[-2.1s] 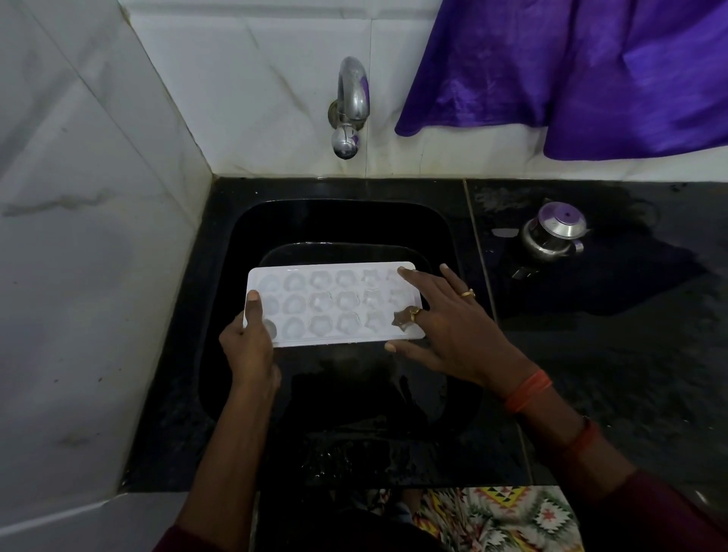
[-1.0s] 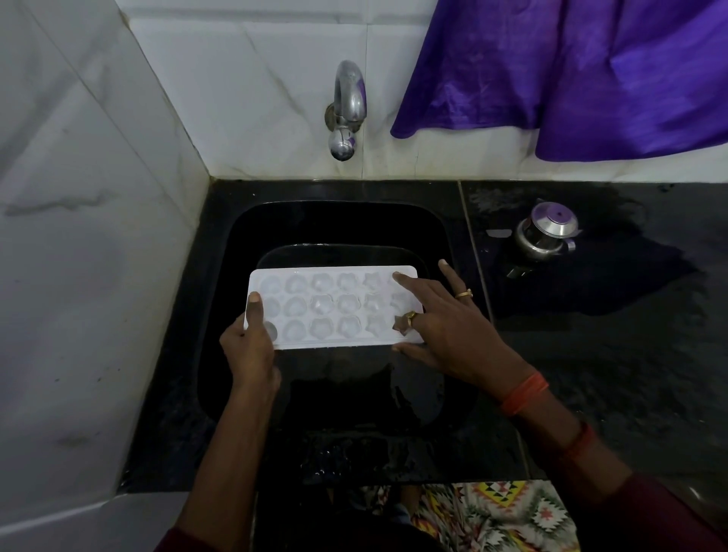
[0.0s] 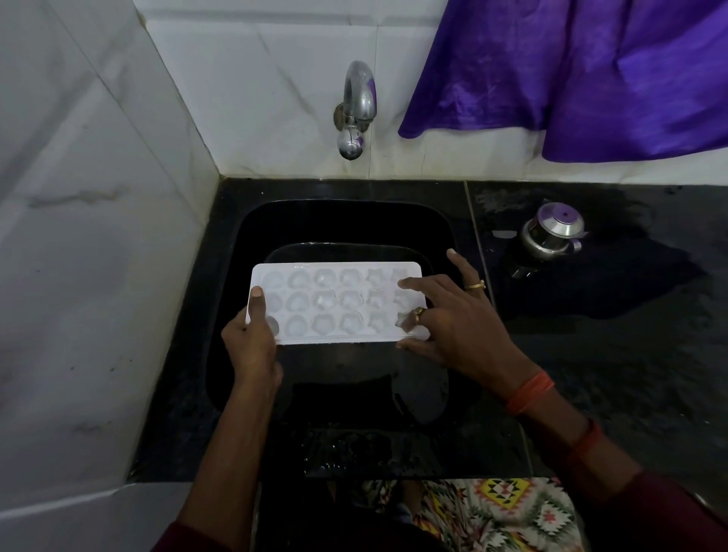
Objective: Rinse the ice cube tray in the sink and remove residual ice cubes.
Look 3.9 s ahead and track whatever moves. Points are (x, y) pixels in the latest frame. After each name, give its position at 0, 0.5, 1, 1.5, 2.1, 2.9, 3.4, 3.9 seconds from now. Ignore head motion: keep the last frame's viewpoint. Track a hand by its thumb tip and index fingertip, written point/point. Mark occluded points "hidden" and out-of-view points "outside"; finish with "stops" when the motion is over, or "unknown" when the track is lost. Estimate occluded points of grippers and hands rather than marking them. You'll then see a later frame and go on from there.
right hand: (402, 347)/(411, 329) (402, 342)/(417, 325) (400, 339)/(415, 322) (396, 334)/(408, 315) (392, 333)/(395, 304) (384, 338)/(381, 323) stops

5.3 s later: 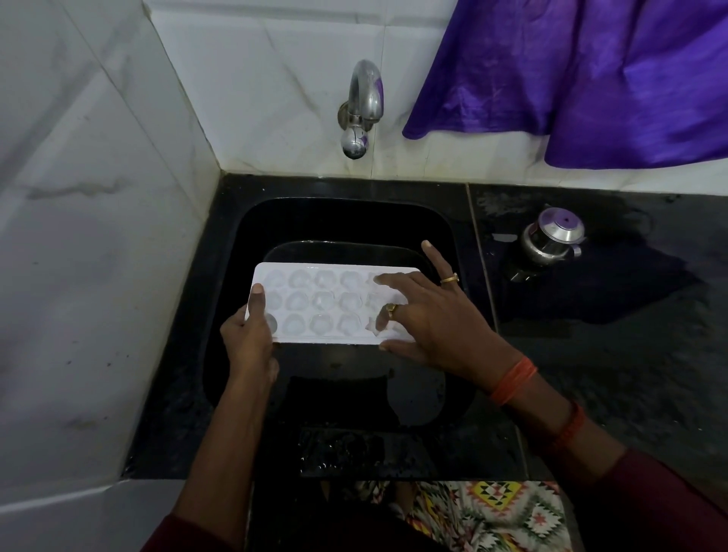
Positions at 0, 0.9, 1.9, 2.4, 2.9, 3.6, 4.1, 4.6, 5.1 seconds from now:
white ice cube tray: (337, 304) (337, 304) (339, 306) (338, 307) (339, 305) (339, 314) (342, 320) stops
left hand: (261, 286)/(275, 301) (260, 285)/(274, 300) (261, 286)/(275, 300) (262, 288)/(276, 302) (261, 287)/(276, 304) (261, 291)/(275, 304) (263, 298)/(278, 314) (266, 299)/(279, 311) (268, 302)/(282, 315)
right hand: (383, 344)/(385, 327) (379, 320)/(385, 310) (374, 325)/(382, 308) (374, 321)/(386, 304) (375, 321)/(385, 308) (378, 304)/(382, 291) (379, 311)/(386, 300) (383, 307)/(391, 295) (386, 307)/(392, 292)

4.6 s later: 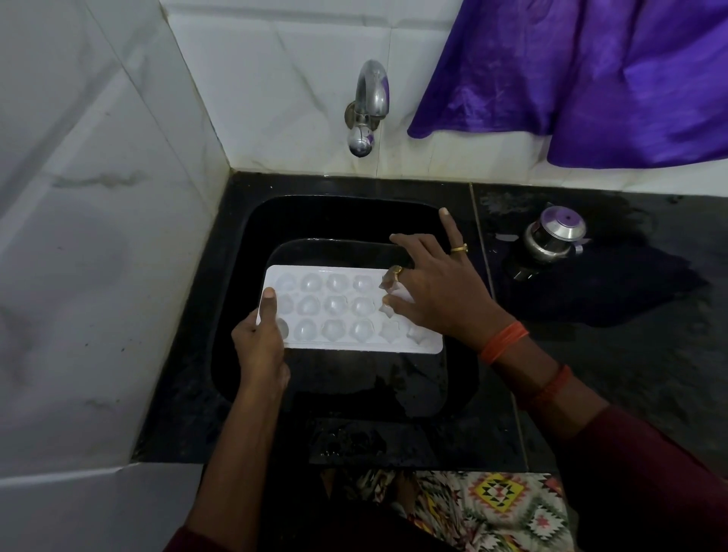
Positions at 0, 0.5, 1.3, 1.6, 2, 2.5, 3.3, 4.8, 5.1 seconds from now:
right hand: (386, 297)/(395, 287) (389, 297)/(396, 284) (384, 294)/(392, 285) (382, 292)/(387, 287) (378, 290)/(381, 276) (369, 288)/(364, 284) (372, 289)/(370, 287) (370, 297)/(376, 287) (367, 297)/(368, 281)

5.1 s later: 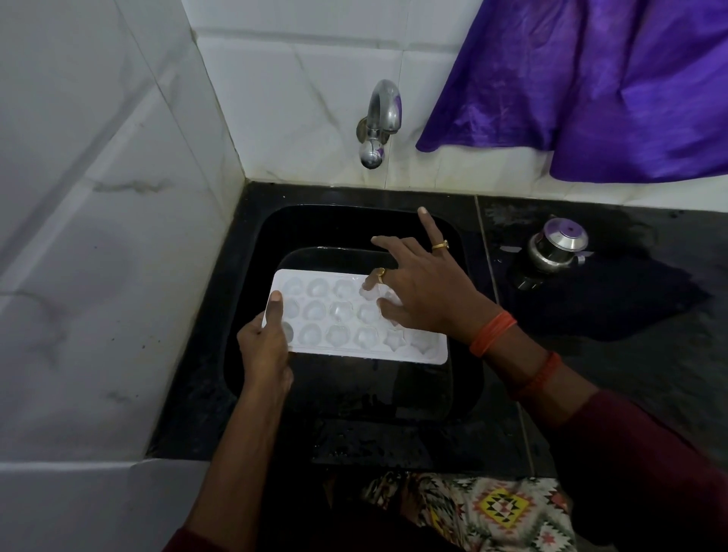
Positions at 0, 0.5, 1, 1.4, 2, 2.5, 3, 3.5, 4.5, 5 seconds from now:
white ice cube tray: (355, 315) (360, 311) (363, 303) (366, 297) (362, 296) (360, 298) (356, 296) (360, 293) (358, 293) (354, 290)
left hand: (281, 293)/(294, 307) (289, 287)/(301, 300) (292, 280)/(304, 292) (294, 275)/(306, 287) (291, 274)/(303, 285) (289, 275)/(301, 287) (287, 274)/(299, 288) (289, 272)/(301, 286) (287, 272)/(299, 285) (284, 270)/(295, 284)
right hand: (379, 300)/(378, 285) (383, 295)/(382, 286) (387, 288)/(381, 276) (388, 284)/(381, 279) (386, 280)/(380, 278) (385, 279)/(383, 278) (389, 296)/(379, 290) (392, 287)/(387, 290) (395, 291)/(378, 294) (385, 292)/(367, 291)

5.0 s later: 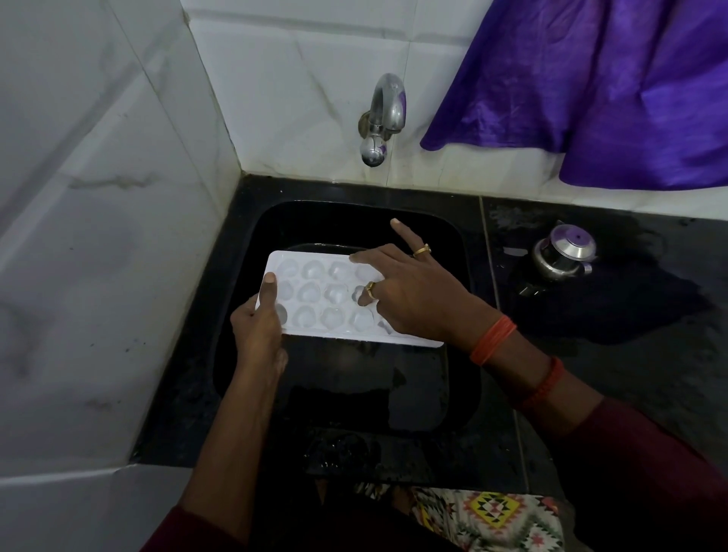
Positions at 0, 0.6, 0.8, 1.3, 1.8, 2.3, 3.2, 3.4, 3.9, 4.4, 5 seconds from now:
right hand: (382, 302)/(363, 300) (371, 292)/(370, 300) (370, 296)/(367, 301) (377, 295)/(366, 298) (378, 295)/(365, 297) (385, 294)/(379, 293) (368, 310)/(355, 315) (365, 308)/(358, 314) (359, 312)/(356, 318) (364, 319)/(361, 326) (369, 317)/(359, 321)

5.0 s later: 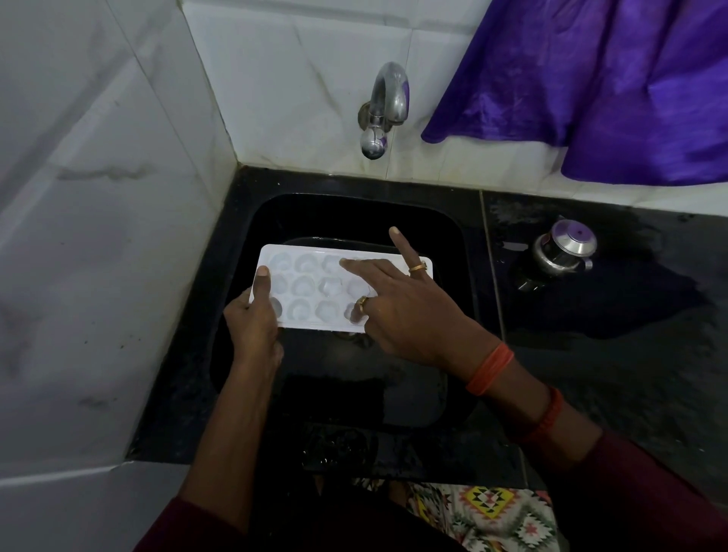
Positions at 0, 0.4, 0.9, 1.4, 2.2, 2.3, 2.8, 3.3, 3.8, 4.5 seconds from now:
right hand: (370, 314)/(360, 317) (373, 314)/(356, 314) (383, 313)/(372, 315) (384, 308)/(371, 309) (363, 310)/(356, 314) (361, 313)/(354, 315) (357, 319)/(345, 319) (354, 319)/(341, 320) (349, 318)/(340, 320) (352, 313)/(344, 310)

